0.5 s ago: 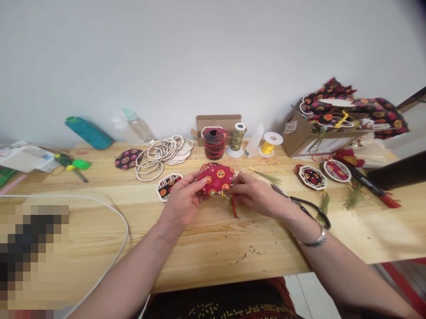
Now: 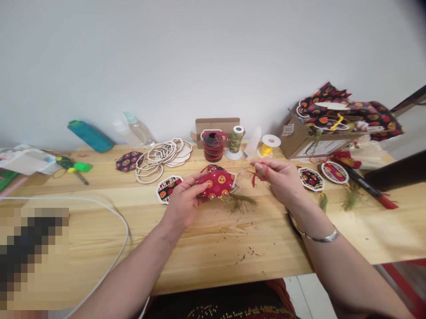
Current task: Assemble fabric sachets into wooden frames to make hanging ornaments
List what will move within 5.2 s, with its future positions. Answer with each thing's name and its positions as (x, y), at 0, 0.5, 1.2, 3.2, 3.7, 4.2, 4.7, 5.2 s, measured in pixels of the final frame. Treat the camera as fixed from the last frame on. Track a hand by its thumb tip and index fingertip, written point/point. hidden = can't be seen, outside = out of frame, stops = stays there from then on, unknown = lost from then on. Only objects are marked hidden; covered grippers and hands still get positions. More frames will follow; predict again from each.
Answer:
red patterned fabric sachet: (216, 183) (225, 191) (233, 199) (315, 180) (312, 181) stops
short red cord: (257, 173) (241, 181) stops
black patterned fan-shaped sachet: (214, 172) (214, 172) (214, 172) (214, 172) (214, 172) (211, 202) (217, 202) (216, 198)
fan-shaped wooden lattice frame with tassel: (227, 176) (227, 176) (227, 176) (227, 176) (217, 183) (219, 213) (221, 216) (238, 196)
thin fan-shaped wooden outline frame: hidden hidden hidden hidden hidden (208, 213) (215, 212) (221, 211)
left hand: (211, 183)/(209, 174) (220, 190)/(219, 179) (228, 200)/(230, 190) (200, 176)/(194, 169) (193, 173)/(191, 169) (204, 183)/(203, 169) (209, 209)/(219, 179) (213, 203)/(216, 176)
right hand: (254, 164)/(250, 166) (248, 172)/(239, 167) (232, 188)/(234, 191) (322, 176)/(330, 179) (220, 197)/(218, 163) (234, 219)/(217, 190) (233, 217)/(216, 193) (248, 193)/(246, 191)

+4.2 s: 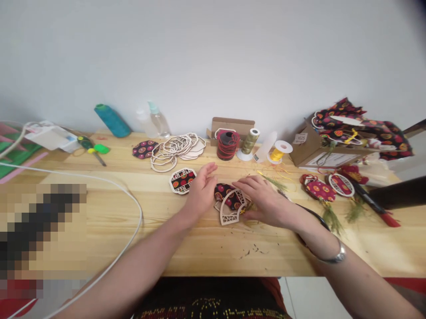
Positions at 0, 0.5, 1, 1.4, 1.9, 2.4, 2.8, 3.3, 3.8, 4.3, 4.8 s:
black patterned fan-shaped sachet: (226, 195) (230, 196) (229, 193) (232, 186) (228, 178) (227, 174) (227, 168) (233, 176) (239, 184) (233, 182) (237, 202)
fan-shaped wooden lattice frame with tassel: (231, 206) (233, 210) (252, 193) (258, 163) (258, 241) (253, 233) stops
thin fan-shaped wooden outline frame: (221, 206) (228, 205) (235, 205) (235, 205) (235, 205) (232, 201) (232, 181) (225, 173) stops
left hand: (218, 178)/(217, 164) (218, 203)/(231, 176) (222, 198)/(228, 173) (226, 193)/(221, 166) (224, 185)/(215, 160) (225, 182)/(213, 159) (224, 177)/(208, 155) (227, 177)/(235, 175) (228, 175)/(230, 174) (229, 182)/(226, 178) (227, 180)/(228, 181)
right hand: (242, 215)/(229, 186) (242, 213)/(228, 188) (261, 192)/(257, 190) (264, 164)/(263, 166) (263, 227)/(260, 232) (244, 210)/(237, 198) (230, 189)/(233, 180) (243, 172)/(236, 169) (243, 179)/(239, 176) (241, 179)/(237, 178) (250, 193)/(242, 194)

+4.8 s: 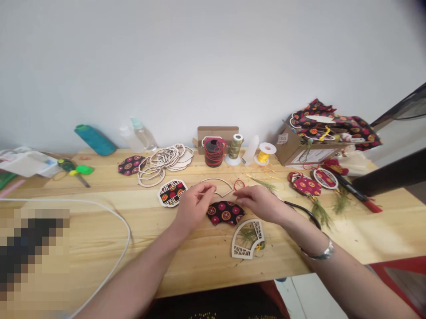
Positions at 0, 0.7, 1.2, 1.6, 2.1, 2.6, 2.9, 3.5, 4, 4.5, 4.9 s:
translucent white glue bottle: (251, 150) (251, 150) (251, 150) (250, 150) (272, 151) (258, 166) (250, 177) (258, 188) (245, 195) (235, 192) (231, 195)
left hand: (215, 188)/(217, 189) (218, 196)/(222, 199) (216, 192)/(216, 201) (223, 206)/(222, 191) (218, 218)/(220, 197) (221, 212)/(220, 198) (224, 211)/(221, 198) (203, 190)/(206, 177) (199, 184)/(200, 174) stops
right hand: (239, 198)/(232, 200) (286, 215)/(280, 208) (264, 185)/(272, 202) (246, 157)/(250, 154) (262, 165)/(263, 150) (267, 176)/(257, 163) (259, 186)/(252, 163) (251, 204)/(252, 175) (239, 203)/(238, 187) (233, 195)/(235, 189) (230, 199)/(232, 192)

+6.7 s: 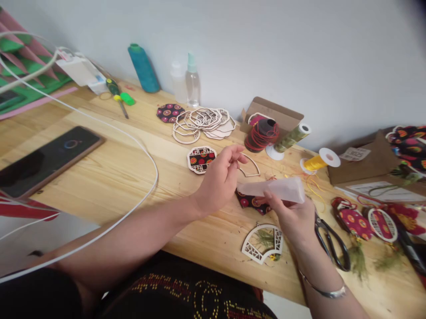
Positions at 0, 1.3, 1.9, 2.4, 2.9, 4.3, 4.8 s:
translucent white glue bottle: (276, 190) (320, 186) (300, 188) (297, 189) (299, 191) (298, 194) (295, 195)
left hand: (237, 163)/(245, 151) (249, 203)/(258, 168) stops
right hand: (264, 192)/(266, 188) (327, 181)/(317, 183) (294, 185)/(289, 186) (286, 188)/(286, 188) (286, 191)/(287, 191) (282, 194)/(283, 191) (280, 194)/(281, 192)

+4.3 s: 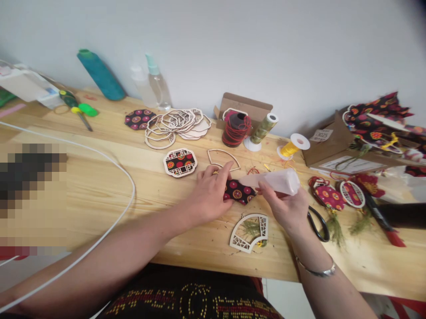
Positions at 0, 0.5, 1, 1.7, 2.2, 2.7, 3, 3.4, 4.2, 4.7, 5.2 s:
black patterned fan-shaped sachet: (238, 191) (239, 192) (239, 191) (238, 191) (238, 191) (238, 190) (238, 188) (238, 188) (236, 180) (238, 181) (240, 181)
translucent white glue bottle: (274, 182) (272, 183) (273, 182) (275, 182) (271, 182) (275, 181) (278, 173) (282, 170) (271, 173) (270, 173) (288, 170)
left hand: (231, 196)/(234, 164) (231, 196)/(235, 164) (231, 196)/(234, 164) (230, 196)/(233, 163) (229, 195)/(233, 163) (230, 195)/(232, 163) (230, 194)/(232, 162) (229, 194)/(233, 163) (230, 185)/(239, 154) (233, 185)/(243, 156) (233, 188)/(236, 152)
right hand: (260, 184)/(261, 180) (257, 185)/(259, 182) (258, 184)/(260, 180) (260, 184)/(261, 183) (257, 185)/(259, 183) (260, 182)/(262, 180) (275, 170)/(271, 172) (287, 167)/(283, 169) (272, 168)/(268, 169) (271, 168)/(268, 167) (297, 167)/(292, 168)

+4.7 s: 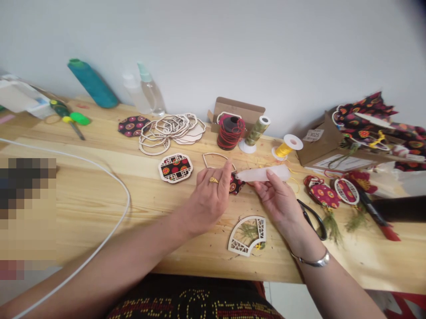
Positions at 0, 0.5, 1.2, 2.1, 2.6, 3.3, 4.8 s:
translucent white glue bottle: (265, 175) (282, 171) (288, 172) (286, 180) (290, 178) (282, 176) (283, 180)
left hand: (229, 188)/(236, 160) (229, 192)/(230, 156) (226, 188)/(216, 147) (224, 188)/(217, 148) (225, 189)/(220, 150) (232, 196)/(232, 156) (229, 198)/(227, 159)
right hand: (266, 169)/(263, 169) (290, 168)/(285, 169) (279, 173)/(278, 174) (270, 184)/(275, 184) (274, 180)/(279, 180) (272, 179)/(271, 178) (276, 183)/(275, 184)

